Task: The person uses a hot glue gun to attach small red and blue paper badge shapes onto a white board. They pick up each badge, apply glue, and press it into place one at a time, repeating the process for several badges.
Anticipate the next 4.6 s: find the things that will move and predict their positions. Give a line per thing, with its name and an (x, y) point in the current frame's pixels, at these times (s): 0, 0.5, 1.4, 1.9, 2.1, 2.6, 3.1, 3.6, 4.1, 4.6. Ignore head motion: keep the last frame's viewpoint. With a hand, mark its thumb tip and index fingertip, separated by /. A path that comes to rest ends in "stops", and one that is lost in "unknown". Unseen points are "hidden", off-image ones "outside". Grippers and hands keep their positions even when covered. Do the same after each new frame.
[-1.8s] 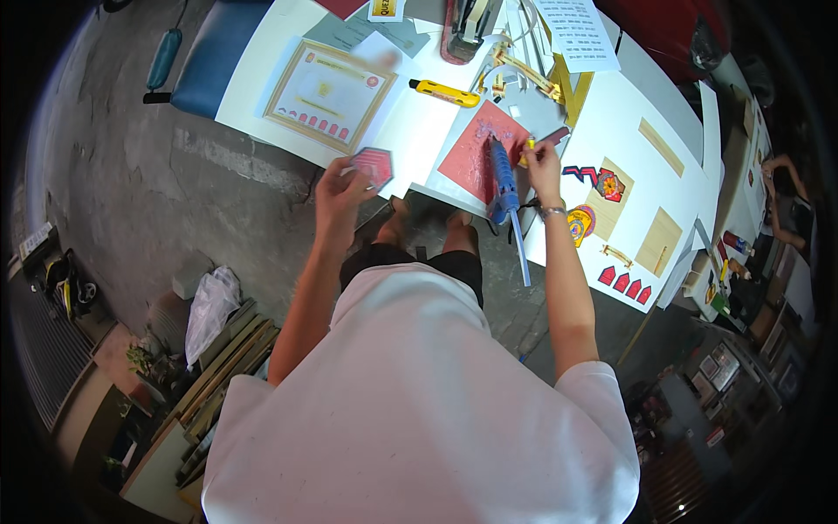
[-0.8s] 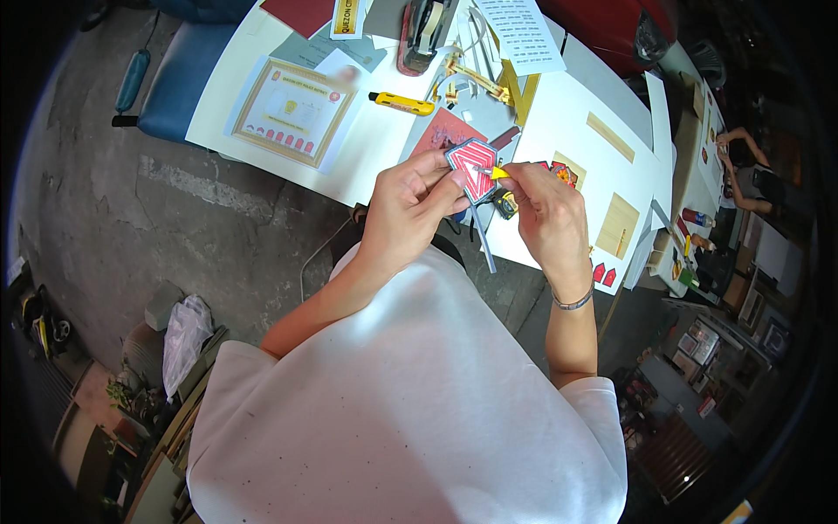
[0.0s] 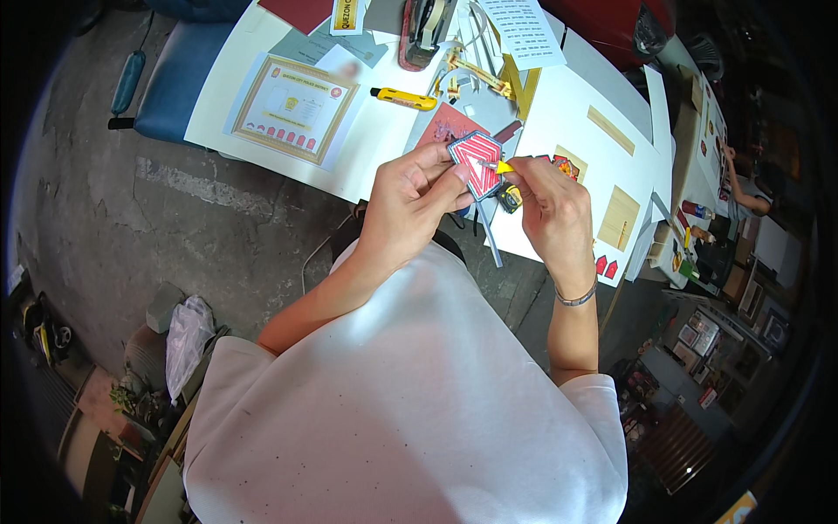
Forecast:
red and blue chevron badge: (477, 165) (477, 168) (374, 140) (370, 160) (379, 156) (395, 138) (397, 148) (422, 157) stops
small yellow glue tube: (504, 168) (504, 171) (506, 133) (476, 149) stops
blue hot glue gun: (469, 207) (469, 207) (469, 207) (469, 207) (469, 207) (490, 181) (510, 177) (584, 176) (636, 177) (625, 176)
left hand: (466, 167)/(475, 157) (468, 170)/(477, 159) (359, 144)/(361, 132) (346, 165)/(349, 160) (358, 160)/(357, 159) (372, 139)/(370, 140) (373, 142)/(371, 147) (399, 152)/(397, 156) stops
right hand: (512, 177)/(512, 166) (512, 181)/(514, 172) (509, 133)/(506, 132) (486, 155)/(487, 149) (476, 222)/(483, 201) (456, 215)/(464, 215) (477, 215)/(475, 208) (477, 225)/(473, 205) (484, 227)/(477, 217) (491, 224)/(483, 210)

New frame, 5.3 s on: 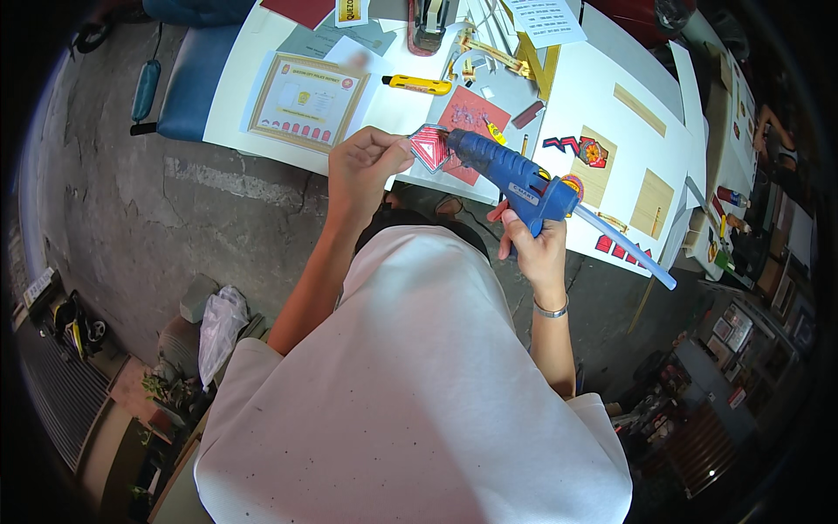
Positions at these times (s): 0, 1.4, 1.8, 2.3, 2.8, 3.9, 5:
red and blue chevron badge: (428, 147) (422, 137) (429, 140) (428, 139) (426, 136) (428, 136) (356, 95)
blue hot glue gun: (517, 178) (526, 193) (506, 194) (506, 194) (509, 195) (518, 195) (499, 163)
left hand: (404, 143)/(406, 143) (395, 138)/(398, 138) (406, 143)/(407, 144) (404, 142)/(407, 144) (401, 141)/(403, 143) (402, 142)/(402, 142) (323, 114)/(332, 109)
right hand: (505, 214)/(501, 199) (511, 225)/(508, 208) (491, 226)/(487, 208) (489, 227)/(486, 220) (493, 229)/(488, 221) (501, 226)/(497, 224) (480, 180)/(486, 175)

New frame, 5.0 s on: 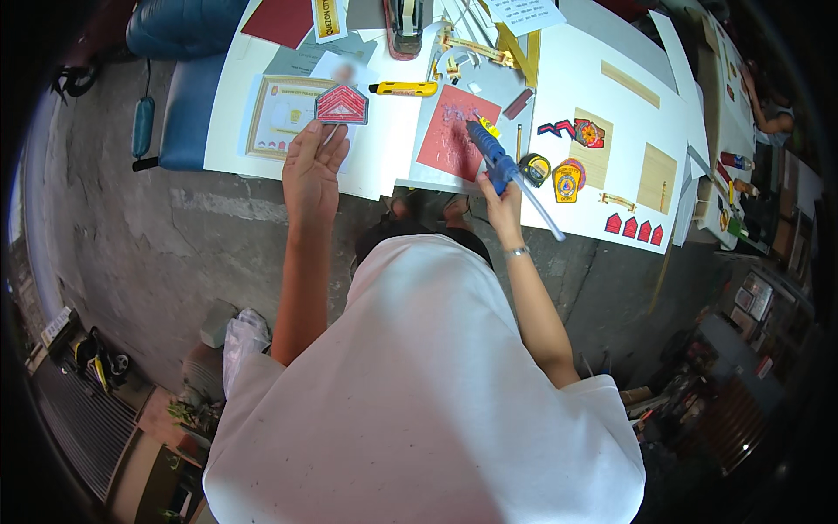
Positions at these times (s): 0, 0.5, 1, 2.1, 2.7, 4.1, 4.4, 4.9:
red and blue chevron badge: (342, 106) (363, 132) (513, 194) (621, 286) (613, 252) (586, 219) stops
blue hot glue gun: (494, 156) (477, 155) (470, 159) stops
left hand: (312, 129)/(320, 124) (326, 148)/(333, 143) (492, 218)/(495, 220) (611, 274)/(614, 267) (606, 245)/(602, 243) (579, 215)/(574, 218) stops
right hand: (479, 175)/(485, 170) (467, 176)/(493, 172) (546, 267)/(546, 268) (629, 300)/(629, 301) (627, 255)/(625, 257) (600, 218)/(601, 222) stops

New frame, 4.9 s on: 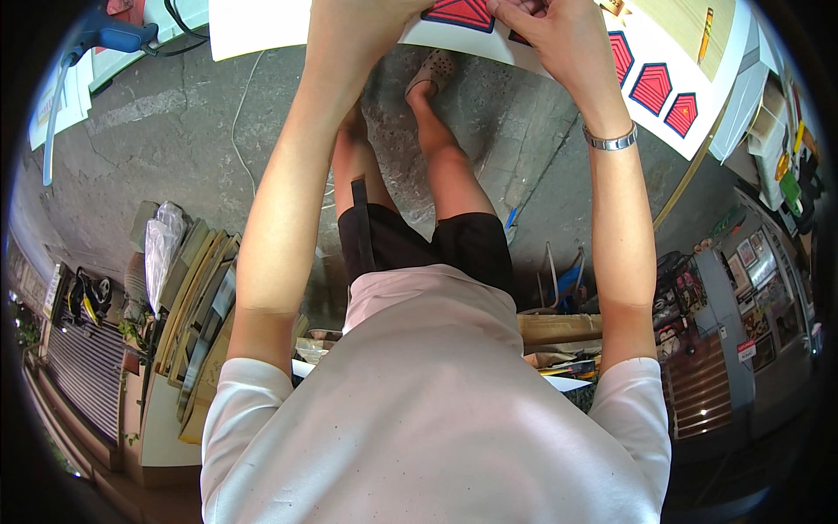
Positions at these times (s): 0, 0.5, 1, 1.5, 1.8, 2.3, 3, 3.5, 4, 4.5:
left hand: outside/(411, 0) outside/(411, 1) (425, 19)/outside (420, 54)/(441, 7) (422, 56)/(447, 7) (422, 60)/(449, 4) (422, 61)/(457, 7) (427, 59)/(455, 2) (418, 55)/(454, 2) (346, 76)/(344, 73)
right hand: (503, 3)/(512, 16) (504, 5)/(515, 16) (501, 6)/(515, 11) (471, 49)/(485, 33) (448, 77)/(465, 36) (448, 71)/(468, 24) (460, 76)/(462, 33) (485, 76)/(503, 33) (477, 57)/(474, 16) (510, 106)/(522, 68)

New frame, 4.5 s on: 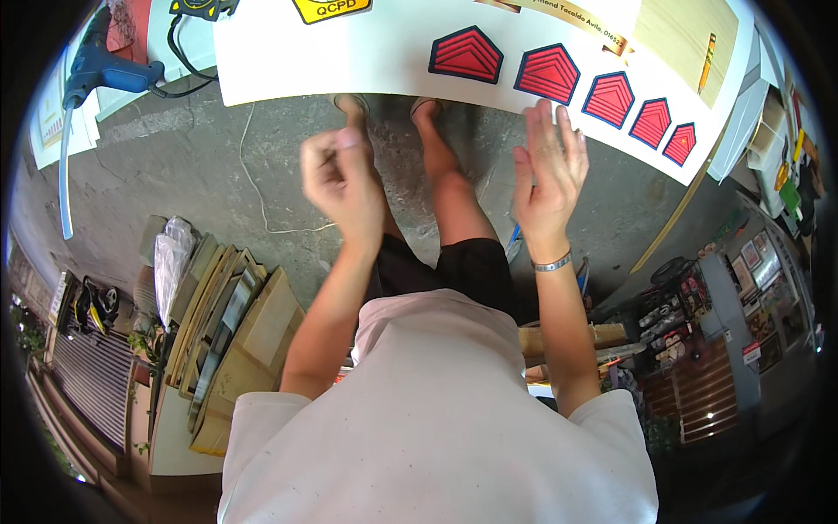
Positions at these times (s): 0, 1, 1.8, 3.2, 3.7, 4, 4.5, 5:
left hand: (357, 124)/(354, 118) (443, 56)/(445, 56) (408, 52)/(437, 52) (422, 86)/(451, 36) (418, 86)/(436, 39) (418, 83)/(433, 39) (400, 86)/(431, 40) (401, 88)/(429, 42)
right hand: (513, 146)/(525, 109) (482, 114)/(475, 76) (517, 74)/(555, 31) (467, 95)/(473, 51) (445, 69)/(451, 25) (453, 73)/(461, 30) (453, 91)/(457, 45) (442, 103)/(449, 58)

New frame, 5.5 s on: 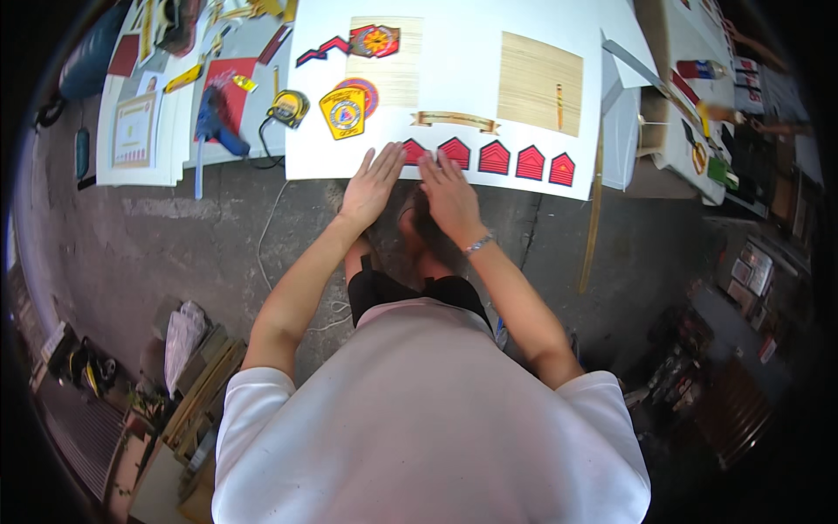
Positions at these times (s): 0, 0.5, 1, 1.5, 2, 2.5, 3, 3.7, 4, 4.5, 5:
left hand: (387, 182)/(400, 150) (375, 192)/(379, 193) (409, 163)/(411, 166) (410, 159)/(414, 163) (393, 154)/(394, 152) (393, 154)/(394, 156) (397, 153)/(398, 155) (373, 159)/(398, 163) (380, 157)/(389, 159) (385, 159)/(387, 159) (374, 156)/(394, 162)
right hand: (425, 186)/(423, 159) (451, 249)/(453, 240) (422, 185)/(422, 156) (428, 185)/(424, 158) (401, 177)/(406, 147) (409, 187)/(410, 160) (403, 168)/(403, 140) (401, 172)/(407, 145) (394, 189)/(397, 161) (400, 179)/(402, 151) (410, 182)/(411, 154)

